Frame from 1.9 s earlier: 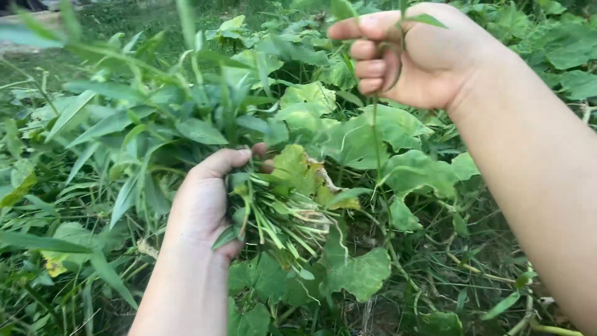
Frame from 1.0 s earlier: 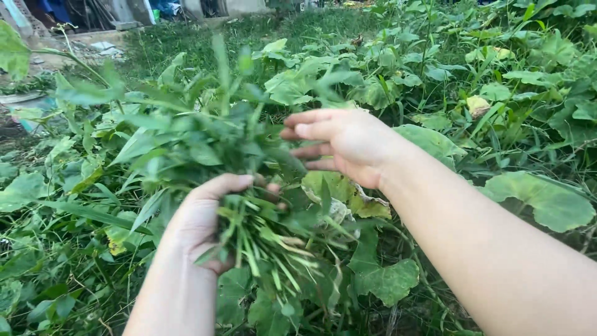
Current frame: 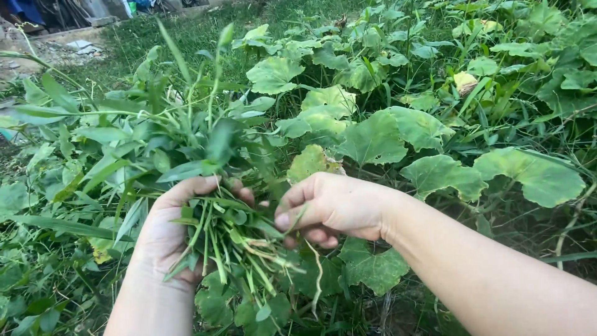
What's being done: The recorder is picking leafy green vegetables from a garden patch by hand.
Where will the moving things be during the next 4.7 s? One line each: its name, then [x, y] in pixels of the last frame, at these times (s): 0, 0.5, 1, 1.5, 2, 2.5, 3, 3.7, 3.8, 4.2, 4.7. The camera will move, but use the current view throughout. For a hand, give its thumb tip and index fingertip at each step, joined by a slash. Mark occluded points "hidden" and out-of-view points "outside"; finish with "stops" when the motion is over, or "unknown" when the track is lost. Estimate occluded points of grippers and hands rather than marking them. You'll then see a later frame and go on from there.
bunch of leafy green stems: [191, 173] [208, 173] [190, 182] [224, 179] [237, 180] [161, 151] [83, 127] [238, 176] [243, 177] [255, 164] [323, 141]
left hand: [214, 179]/[234, 184] [226, 172]/[238, 175] [203, 178]/[212, 179] [250, 182]/[258, 186] [256, 194]/[265, 197] [202, 163]/[206, 167] [75, 117]/[106, 114] [278, 184]/[288, 186] [281, 187]/[289, 187] [284, 202]/[264, 191] [295, 186]/[295, 169]
right hand: [280, 219]/[279, 224] [291, 177]/[290, 187] [397, 211]/[391, 207] [374, 170]/[370, 172] [280, 202]/[282, 205] [278, 202]/[274, 198] [248, 190]/[244, 188] [276, 171]/[275, 177] [280, 176]/[279, 176] [265, 193]/[255, 192] [322, 147]/[320, 150]

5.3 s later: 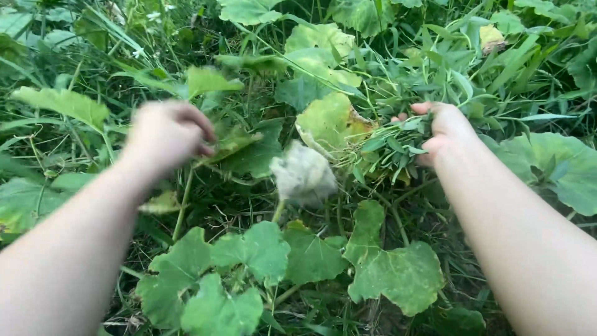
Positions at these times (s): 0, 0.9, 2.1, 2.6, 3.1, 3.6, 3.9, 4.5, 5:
bunch of leafy green stems: [415, 107] [340, 88] [216, 144] [233, 135] [290, 92] [387, 40] [348, 69] [342, 94] [381, 87]
left hand: [187, 132]/[203, 130] [42, 119]/[65, 116] outside [10, 277]/[9, 304] outside/[27, 7] outside [291, 97]/[288, 90] [271, 145]/[319, 90] [207, 117]/[213, 102]
right hand: [416, 105]/[410, 108] [347, 63]/[328, 72] [216, 140]/[201, 151] [236, 139]/[222, 151] [291, 82]/[273, 89] [401, 27]/[367, 35] [351, 65]/[306, 67] [337, 98]/[324, 100] [383, 84]/[369, 84]

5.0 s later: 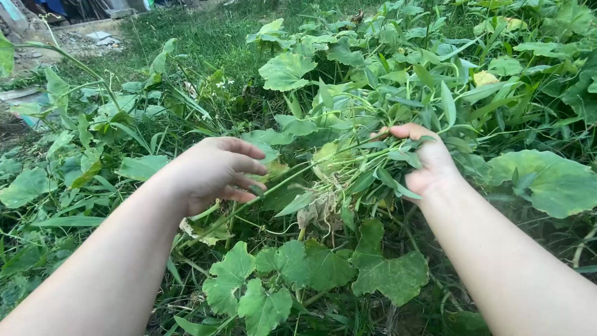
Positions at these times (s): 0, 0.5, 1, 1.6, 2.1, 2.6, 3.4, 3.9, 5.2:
bunch of leafy green stems: [392, 131] [376, 140] [369, 144] [382, 123] [422, 82] [298, 189] [75, 108] hidden [152, 200]
left hand: [260, 166]/[262, 155] [300, 192]/[298, 188] [278, 146]/[281, 150] [280, 142]/[281, 144] [199, 171]/[197, 166] [323, 187]/[335, 203] [53, 80]/[64, 82] unknown
right hand: [393, 128]/[382, 129] [368, 139]/[357, 141] [362, 143]/[355, 145] [369, 127]/[369, 129] [410, 89]/[402, 93] [301, 221]/[293, 218] [306, 180]/[300, 171] [386, 212]/[376, 188] [298, 204]/[288, 200]

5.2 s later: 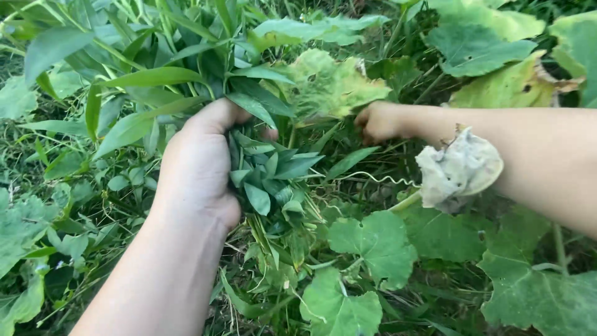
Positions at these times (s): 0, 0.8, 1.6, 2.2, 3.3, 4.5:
bunch of leafy green stems: [210, 107] [199, 108] outside [299, 50] [306, 64] [299, 89]
left hand: [243, 106]/[253, 100] [227, 117]/[241, 117] [276, 25]/[291, 43] [329, 52]/[359, 56] [332, 71]/[351, 83] [325, 103]/[347, 113]
right hand: [369, 137]/[356, 130] [367, 172]/[369, 169] outside [416, 43]/[450, 42] [402, 127]/[397, 133] [402, 183]/[380, 174]

